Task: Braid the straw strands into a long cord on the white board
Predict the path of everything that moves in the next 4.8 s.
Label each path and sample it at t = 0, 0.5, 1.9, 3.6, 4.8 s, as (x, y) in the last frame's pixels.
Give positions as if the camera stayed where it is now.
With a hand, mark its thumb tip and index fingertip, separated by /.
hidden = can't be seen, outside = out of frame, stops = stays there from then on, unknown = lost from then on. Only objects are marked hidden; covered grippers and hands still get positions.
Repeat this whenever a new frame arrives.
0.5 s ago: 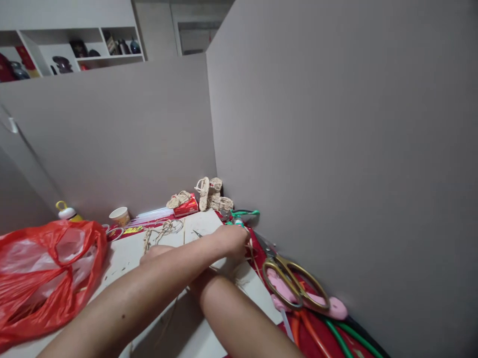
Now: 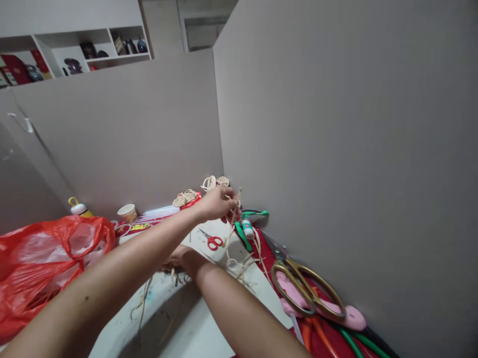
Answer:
loose straw strand: (231, 235) (156, 228) (134, 279) (134, 283) (103, 308)
left hand: (235, 205)/(238, 209) (148, 213)/(145, 217) (124, 297)/(126, 305) unknown

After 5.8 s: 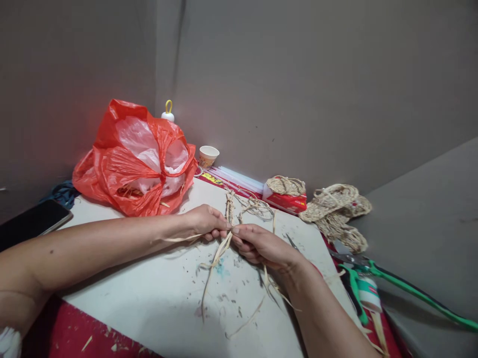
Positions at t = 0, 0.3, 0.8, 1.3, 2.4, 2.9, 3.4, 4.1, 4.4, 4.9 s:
loose straw strand: (183, 239) (186, 225) hidden hidden hidden hidden hidden hidden hidden hidden
left hand: (233, 227)/(227, 228) (227, 228)/(229, 231) (223, 227)/(225, 230) (222, 234)/(226, 231) (228, 236)/(232, 246) (232, 236)/(227, 242) stops
right hand: (230, 232)/(242, 244) (227, 231)/(242, 244) (226, 231)/(237, 239) (224, 229)/(240, 242) (229, 232)/(232, 245) (233, 238)/(237, 251) (240, 237)/(246, 249) (228, 246)/(240, 266) (237, 213)/(242, 228) (267, 208)/(273, 217)

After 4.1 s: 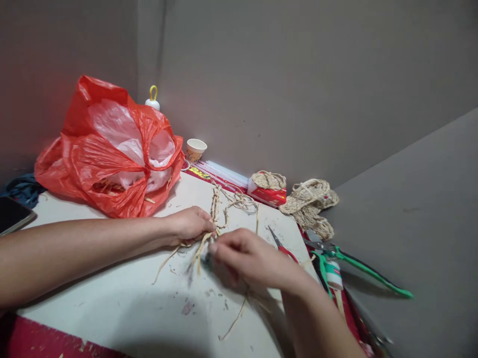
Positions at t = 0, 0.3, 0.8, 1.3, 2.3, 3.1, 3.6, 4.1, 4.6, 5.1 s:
left hand: (218, 229)/(213, 234) (218, 231)/(215, 236) (217, 231)/(213, 236) (217, 232)/(215, 238) (212, 236)/(218, 241) (209, 212)/(212, 216) (213, 229)/(214, 239) (219, 231)/(213, 238) (217, 229)/(207, 234) (222, 230)/(212, 231)
right hand: (215, 242)/(227, 261) (224, 208)/(229, 223) (253, 202)/(258, 211) (287, 196)/(285, 195) (215, 226)/(218, 237) (215, 225)/(217, 232) (217, 231)/(219, 242) (221, 236)/(230, 249) (212, 243)/(213, 258) (229, 215)/(233, 235)

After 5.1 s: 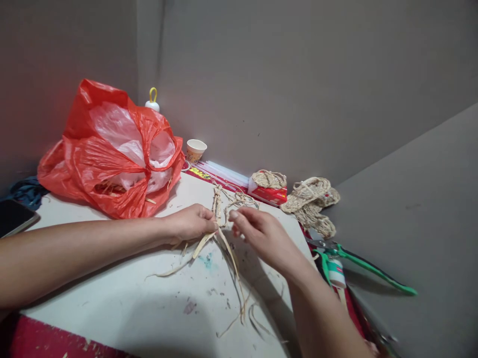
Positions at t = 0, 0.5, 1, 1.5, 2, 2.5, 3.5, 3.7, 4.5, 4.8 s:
braided straw cord: (217, 215) (217, 212) (217, 212) (219, 216) (218, 213) (217, 216) (206, 221) (208, 218) (212, 217) (216, 215)
left hand: (223, 229)/(212, 231) (220, 229)/(221, 239) (217, 237)/(218, 244) (217, 238)/(212, 246) (215, 229)/(216, 241) (218, 234)/(214, 241) (211, 237)/(208, 240) (213, 237)/(209, 238) (206, 238)/(208, 246) (210, 242)/(211, 249)
right hand: (230, 214)/(234, 233) (216, 222)/(227, 239) (215, 225)/(230, 240) (219, 229)/(220, 234) (219, 234)/(222, 242) (219, 238)/(221, 250) (185, 287)/(191, 300) (227, 231)/(225, 249) (210, 235)/(213, 247) (210, 235)/(218, 247)

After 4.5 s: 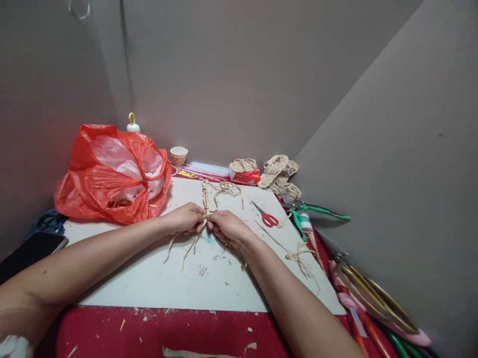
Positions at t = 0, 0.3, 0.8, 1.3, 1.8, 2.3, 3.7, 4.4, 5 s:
left hand: (205, 222)/(208, 227) (208, 224)/(210, 229) (204, 244)/(206, 247) (212, 217)/(208, 227) (209, 220)/(207, 230) (208, 223)/(205, 230) (208, 227)/(206, 233) (215, 236)/(218, 243) (209, 225)/(212, 232)

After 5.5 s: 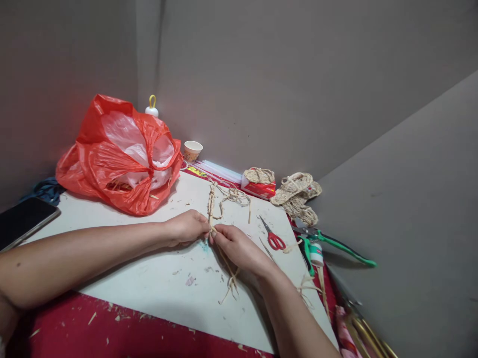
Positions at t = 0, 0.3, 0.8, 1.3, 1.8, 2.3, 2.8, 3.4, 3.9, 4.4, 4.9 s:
loose straw strand: hidden hidden hidden hidden (254, 287) (240, 263) (271, 285) (185, 270) (192, 267) (257, 258) hidden
left hand: (212, 230)/(208, 237) (210, 230)/(206, 235) (213, 230)/(204, 234) (215, 230)/(210, 234) (214, 231)/(210, 235) (213, 231)/(207, 234) (211, 230)/(210, 232) (216, 230)/(212, 233) (218, 227)/(208, 231) (216, 222)/(208, 227) (217, 220)/(208, 225)
right hand: (213, 234)/(215, 246) (217, 234)/(222, 248) (206, 243)/(203, 253) (234, 217)/(237, 231) (244, 235)/(259, 248) (259, 231)/(261, 239) (276, 218)/(278, 215) (221, 217)/(220, 210) (212, 217)/(216, 232) (220, 233)/(218, 230) (218, 218)/(223, 229)

